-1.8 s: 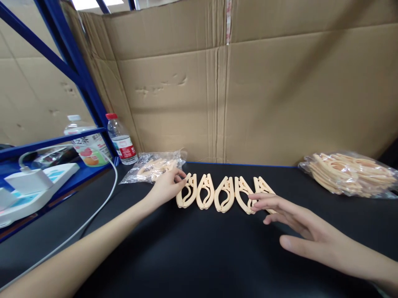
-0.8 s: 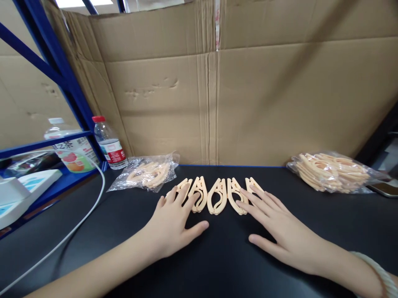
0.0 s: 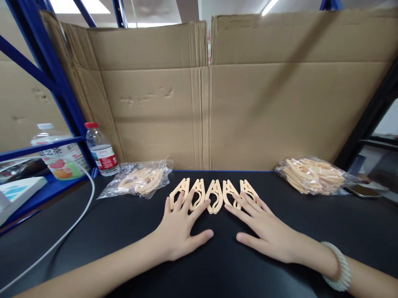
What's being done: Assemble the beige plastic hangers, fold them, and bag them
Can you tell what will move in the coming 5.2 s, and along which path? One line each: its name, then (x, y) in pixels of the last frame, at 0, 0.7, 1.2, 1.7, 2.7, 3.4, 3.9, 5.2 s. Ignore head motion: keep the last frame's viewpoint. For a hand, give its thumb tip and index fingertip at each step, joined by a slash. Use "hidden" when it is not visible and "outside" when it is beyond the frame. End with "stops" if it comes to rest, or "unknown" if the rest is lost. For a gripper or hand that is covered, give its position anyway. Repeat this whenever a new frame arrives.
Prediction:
folded beige plastic hanger: (182, 187) (190, 176) stops
folded beige plastic hanger: (198, 188) (205, 177) stops
folded beige plastic hanger: (214, 197) (219, 178) stops
folded beige plastic hanger: (231, 195) (233, 178) stops
folded beige plastic hanger: (249, 193) (248, 177) (249, 178) (249, 178) (249, 178) (249, 178) (249, 178) (253, 186)
clear plastic bag: (137, 178) (137, 178) (137, 178) (137, 178) (230, 201) (241, 236) (237, 238) (240, 237)
right hand: (238, 238)/(226, 206) (233, 199)/(227, 182) (247, 201)/(238, 197) (247, 204)/(238, 200) (260, 187)/(253, 188) (240, 234)/(227, 207) (240, 222)/(227, 205) (265, 187)/(252, 180)

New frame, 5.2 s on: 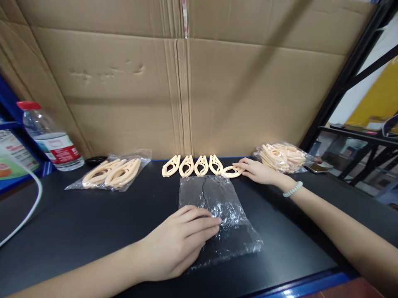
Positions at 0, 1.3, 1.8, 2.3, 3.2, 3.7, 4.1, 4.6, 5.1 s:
folded beige plastic hanger: (216, 165) (216, 165) (216, 165) (216, 165) (216, 165) (217, 166) (232, 172) (253, 176) (272, 274)
folded beige plastic hanger: (232, 171) hidden (233, 279) (226, 210) (219, 204) stops
clear plastic bag: (216, 218) (204, 224) (208, 226) (201, 230) (208, 232) (208, 238) (203, 240) (205, 240) (207, 236)
left hand: (202, 242)/(225, 232) (200, 247)/(222, 235) (197, 243)/(221, 220) (199, 247)/(225, 226) (201, 246)/(225, 231) (199, 244)/(222, 231) (198, 235)/(217, 230) (197, 236)/(214, 232) (200, 233)/(212, 237)

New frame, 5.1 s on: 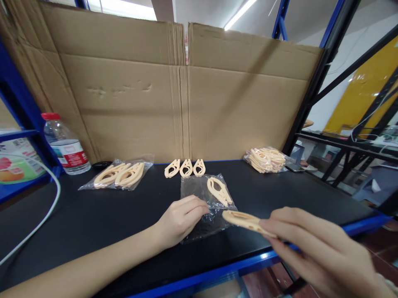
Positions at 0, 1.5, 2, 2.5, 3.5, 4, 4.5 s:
folded beige plastic hanger: (199, 168) (199, 168) (198, 168) (215, 170) (228, 243) (227, 236) (212, 196)
folded beige plastic hanger: (249, 222) (190, 191) stops
right hand: (282, 233)/(264, 227) (197, 279)/(190, 224) (211, 164)/(196, 161) (222, 169)/(218, 168) (259, 251)/(238, 248) (282, 274)/(248, 256) (215, 219)/(216, 226)

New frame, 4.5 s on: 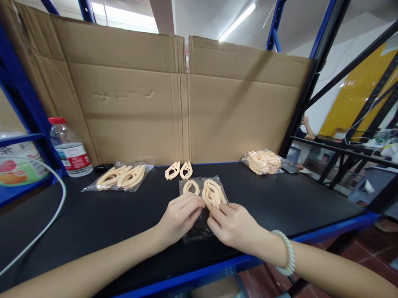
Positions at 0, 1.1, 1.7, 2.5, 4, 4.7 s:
folded beige plastic hanger: (186, 171) (186, 171) (193, 173) (229, 180) (204, 192) (204, 191)
right hand: (214, 217)/(215, 224) (201, 165)/(192, 164) (194, 173)/(193, 170) (247, 177)/(242, 173) (201, 224)/(199, 224) (189, 254)/(191, 225)

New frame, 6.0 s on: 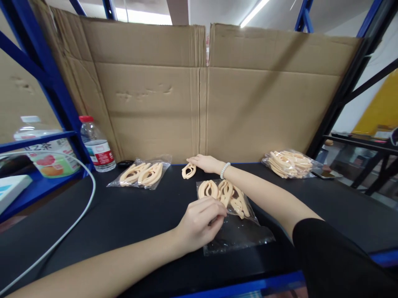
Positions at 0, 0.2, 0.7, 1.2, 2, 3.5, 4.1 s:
folded beige plastic hanger: (189, 171) (188, 171) (209, 172) (264, 231) (240, 204) (234, 194) (243, 195)
folded beige plastic hanger: (239, 201) (239, 201) (239, 201) (239, 201) hidden (240, 194) (245, 194)
left hand: (222, 213)/(229, 220) (220, 213)/(229, 220) (221, 215)/(228, 223) (223, 211)/(231, 217) (225, 212)/(232, 218) (225, 215)/(233, 221) (228, 221)/(235, 209)
right hand: (200, 163)/(188, 161) (195, 166)/(186, 165) (219, 165)/(215, 167) (297, 252)/(284, 252) (243, 238)/(235, 231) (247, 208)/(236, 192) (268, 234)/(252, 208)

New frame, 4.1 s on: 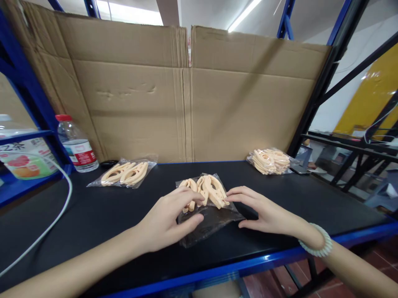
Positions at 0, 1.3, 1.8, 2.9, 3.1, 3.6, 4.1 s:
folded beige plastic hanger: (188, 190) (191, 195) (204, 200) hidden hidden hidden hidden
clear plastic bag: (208, 209) (204, 195) (211, 196) (240, 164) (243, 164) (246, 164) (244, 168)
left hand: (200, 215)/(207, 204) (185, 210)/(189, 200) (204, 214)/(221, 187) (253, 171)/(248, 161) (252, 169)/(249, 161) (260, 169)/(251, 158) (204, 155)/(203, 150)
right hand: (239, 226)/(226, 202) (226, 192)/(227, 187) (226, 182)/(229, 178) (273, 145)/(272, 147) (275, 144)/(274, 145) (271, 147)/(272, 146) (265, 151)/(265, 157)

